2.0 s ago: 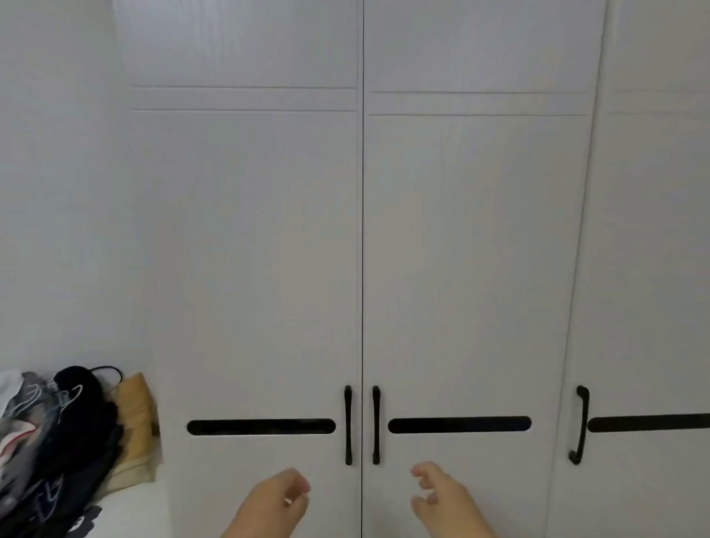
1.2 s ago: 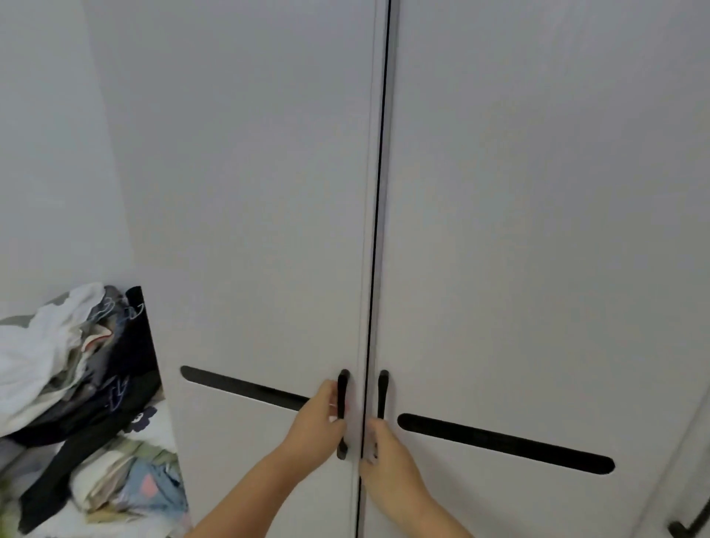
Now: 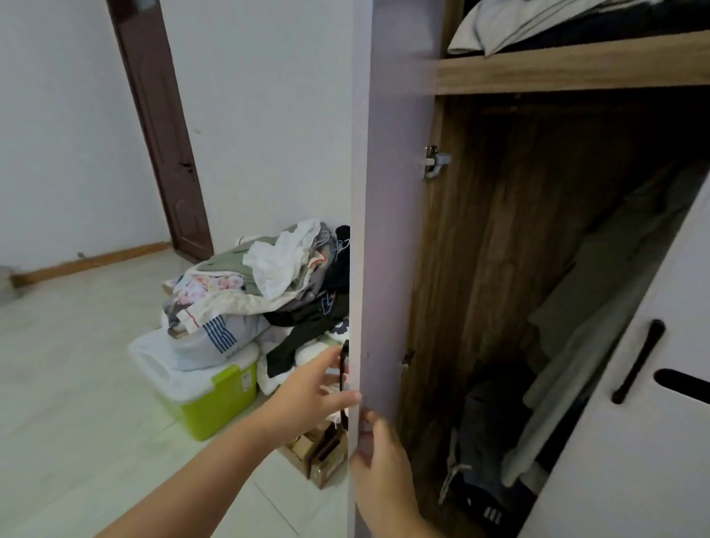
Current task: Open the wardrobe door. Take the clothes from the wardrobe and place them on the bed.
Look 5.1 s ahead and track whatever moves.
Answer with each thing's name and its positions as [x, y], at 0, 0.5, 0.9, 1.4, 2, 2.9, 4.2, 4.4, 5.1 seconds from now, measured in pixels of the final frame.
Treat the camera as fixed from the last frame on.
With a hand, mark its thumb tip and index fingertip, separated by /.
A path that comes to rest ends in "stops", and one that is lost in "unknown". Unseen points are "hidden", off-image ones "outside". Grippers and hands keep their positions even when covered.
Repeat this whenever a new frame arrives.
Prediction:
white and lilac wardrobe door: [384, 244] [364, 247] [357, 246] [379, 295] stops
white and lilac wardrobe door: [655, 410] [655, 410] [655, 410] [655, 410] [655, 410] outside outside outside outside
left hand: [362, 390]/[363, 347] [290, 350]/[297, 319] [269, 334]/[277, 302] [324, 380]/[319, 395] [580, 380]/[579, 370] [622, 383]/[650, 395] unknown
right hand: [348, 436]/[355, 401] [270, 419]/[287, 373] [267, 410]/[273, 367] [416, 406]/[402, 402] [633, 398]/[642, 372] [619, 431]/[639, 424] unknown

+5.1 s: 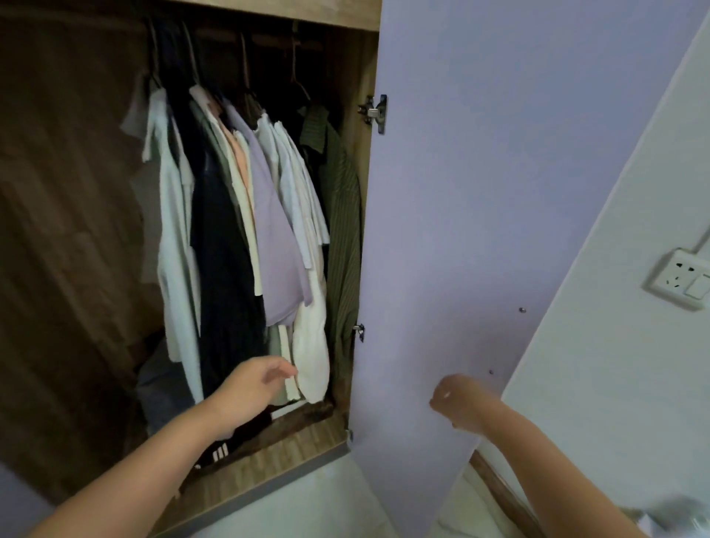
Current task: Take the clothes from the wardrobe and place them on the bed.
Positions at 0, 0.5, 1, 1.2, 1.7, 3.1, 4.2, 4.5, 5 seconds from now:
pale green zip jacket on hanger: [175, 250] [175, 250] [175, 250] [170, 230] [171, 231] [206, 291] hidden hidden hidden
left hand: [279, 380]/[298, 376] [110, 358]/[125, 345] [121, 308]/[126, 296] [150, 270]/[147, 248] [148, 213]/[136, 178] [163, 157]/[178, 150] outside unknown
right hand: [434, 397]/[438, 403] [248, 342]/[247, 342] [165, 195]/[163, 161] [151, 164]/[151, 132] [115, 119]/[125, 106] [243, 243]/[209, 197] unknown

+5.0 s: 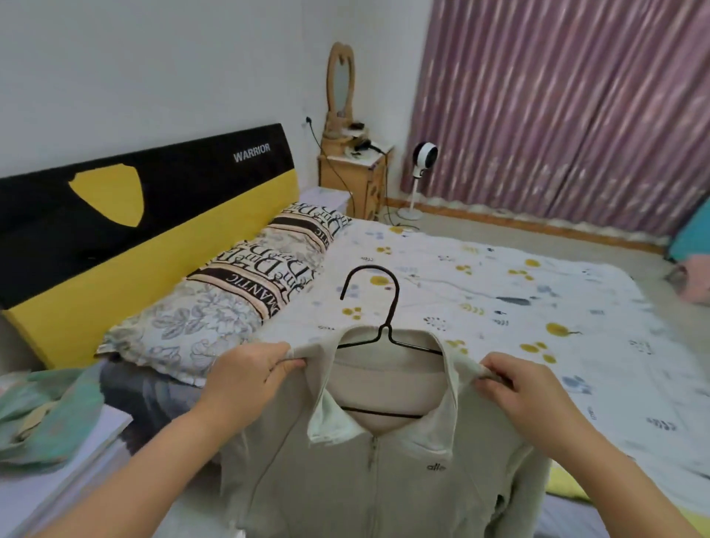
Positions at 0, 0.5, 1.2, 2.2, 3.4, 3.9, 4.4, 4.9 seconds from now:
pale green zip jacket on hanger: [375, 471] [411, 381] [400, 341] [396, 372] [349, 354] hidden hidden hidden
left hand: [301, 359]/[269, 378] [366, 305]/[351, 306] [372, 284]/[367, 284] [376, 353]/[371, 345] [148, 451]/[140, 446] outside unknown
right hand: [476, 380]/[485, 392] [484, 332]/[489, 341] [443, 300]/[443, 302] [418, 357]/[419, 353] [251, 394]/[248, 391] outside unknown

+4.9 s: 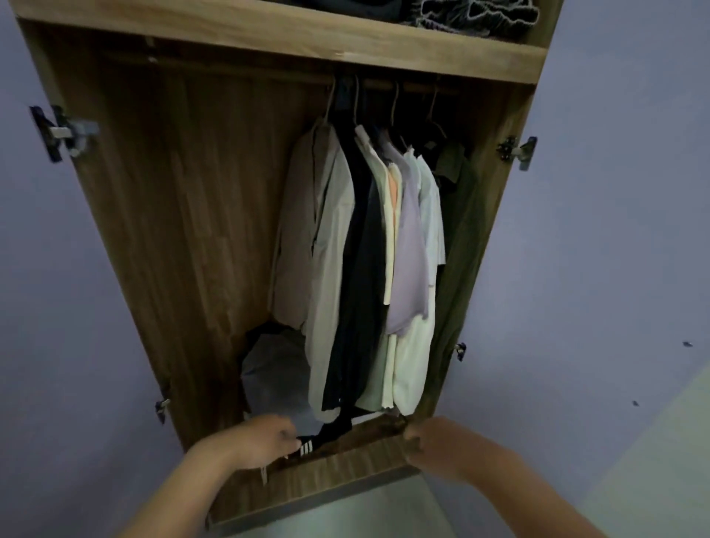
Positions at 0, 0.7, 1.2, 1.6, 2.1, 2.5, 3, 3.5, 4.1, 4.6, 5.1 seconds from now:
beige blazer on hanger: [316, 255] [316, 255] [312, 247] [301, 229] [339, 240] [382, 292] [485, 397] outside hidden hidden hidden
left hand: [304, 435]/[296, 445] [312, 279]/[309, 267] [297, 222]/[294, 199] [288, 189]/[286, 161] [287, 153]/[297, 147] [352, 179]/[354, 173] [469, 255]/[461, 260] [705, 388]/[691, 380] unknown
right hand: [407, 444]/[404, 444] [354, 214]/[347, 192] [305, 167]/[304, 168] [308, 149]/[312, 120] [353, 187]/[341, 149] [432, 241]/[407, 206] [633, 353]/[631, 366] outside unknown

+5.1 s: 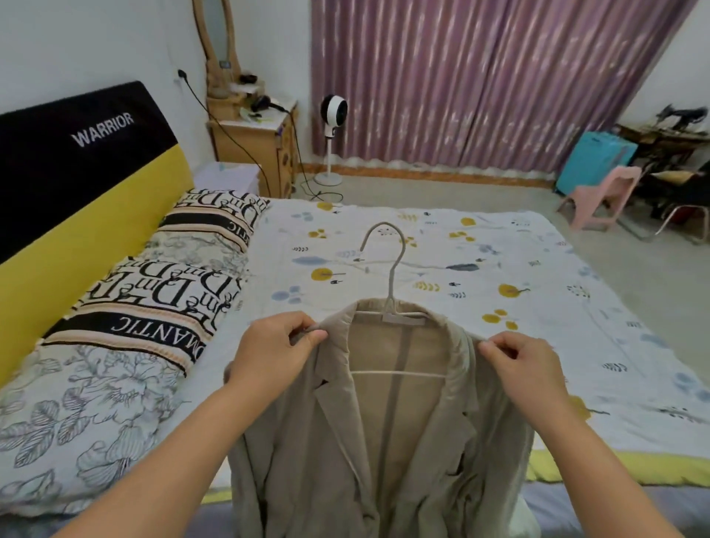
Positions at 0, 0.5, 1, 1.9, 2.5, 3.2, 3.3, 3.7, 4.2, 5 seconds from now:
beige blazer on hanger: [383, 449] [377, 364] [366, 391] [351, 414] stops
left hand: [320, 330]/[314, 339] [330, 314]/[325, 287] [348, 377]/[337, 359] [333, 369]/[333, 372] [206, 468]/[205, 453] outside outside unknown
right hand: [479, 342]/[482, 360] [424, 298]/[425, 307] [399, 333]/[400, 327] [376, 374]/[374, 371] [351, 431]/[346, 414] outside/[246, 524] outside unknown

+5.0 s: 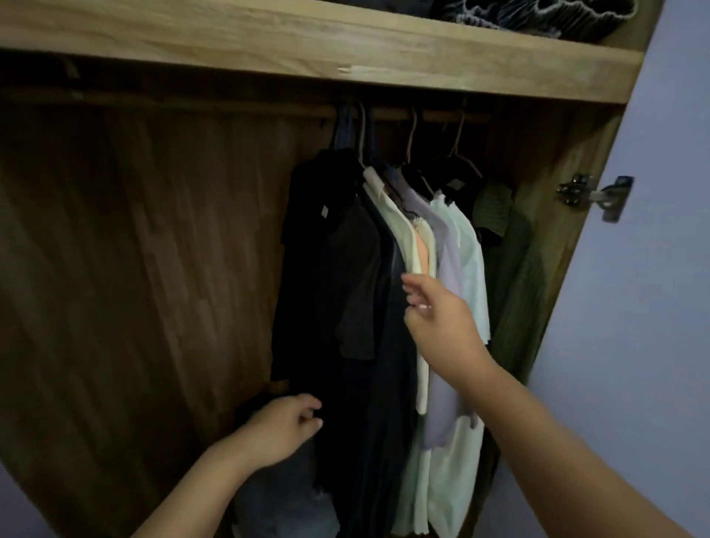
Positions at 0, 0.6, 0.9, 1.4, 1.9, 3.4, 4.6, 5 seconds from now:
black T-shirt on hanger: [322, 300] [313, 288] [318, 273] [383, 348] outside hidden hidden hidden
left hand: [322, 415]/[324, 398] [321, 277]/[311, 231] [303, 242]/[295, 194] [335, 253]/[345, 235] [479, 368]/[468, 376] unknown
right hand: [410, 307]/[398, 271] [311, 220]/[304, 207] [328, 192]/[323, 162] [447, 281]/[418, 248] outside unknown

